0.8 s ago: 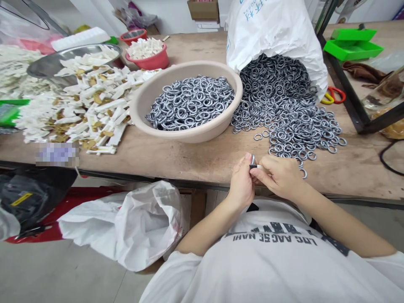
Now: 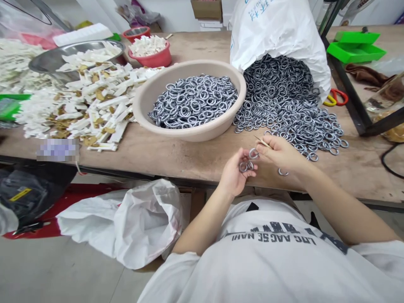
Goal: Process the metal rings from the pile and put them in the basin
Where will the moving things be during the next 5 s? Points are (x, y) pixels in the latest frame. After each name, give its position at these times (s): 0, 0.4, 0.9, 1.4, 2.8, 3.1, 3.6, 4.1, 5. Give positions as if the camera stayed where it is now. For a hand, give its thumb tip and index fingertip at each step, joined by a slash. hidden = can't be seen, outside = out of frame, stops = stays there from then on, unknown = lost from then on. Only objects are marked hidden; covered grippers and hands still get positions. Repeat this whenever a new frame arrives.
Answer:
small trimming knife: (263, 143) (264, 156) (261, 163) (278, 130) (265, 167) (272, 151) (249, 126) (267, 137) (259, 156)
handful of metal rings: (246, 166) (255, 168) (257, 162) (258, 169) (260, 166) (270, 177) (240, 163) (246, 162) (253, 161)
left hand: (244, 148)/(253, 154) (257, 149)/(256, 166) (257, 150)/(254, 165) (261, 156)/(259, 171) (261, 155)/(259, 167) (269, 166)/(265, 182) (240, 154)/(245, 153) (250, 143)/(251, 150) (248, 142)/(253, 163)
right hand: (254, 144)/(256, 152) (253, 160)/(255, 154) (260, 169)/(268, 172) (269, 132)/(277, 137) (262, 172)/(271, 176) (269, 155)/(279, 167) (246, 130)/(248, 124) (257, 140)/(259, 146) (259, 161)/(265, 166)

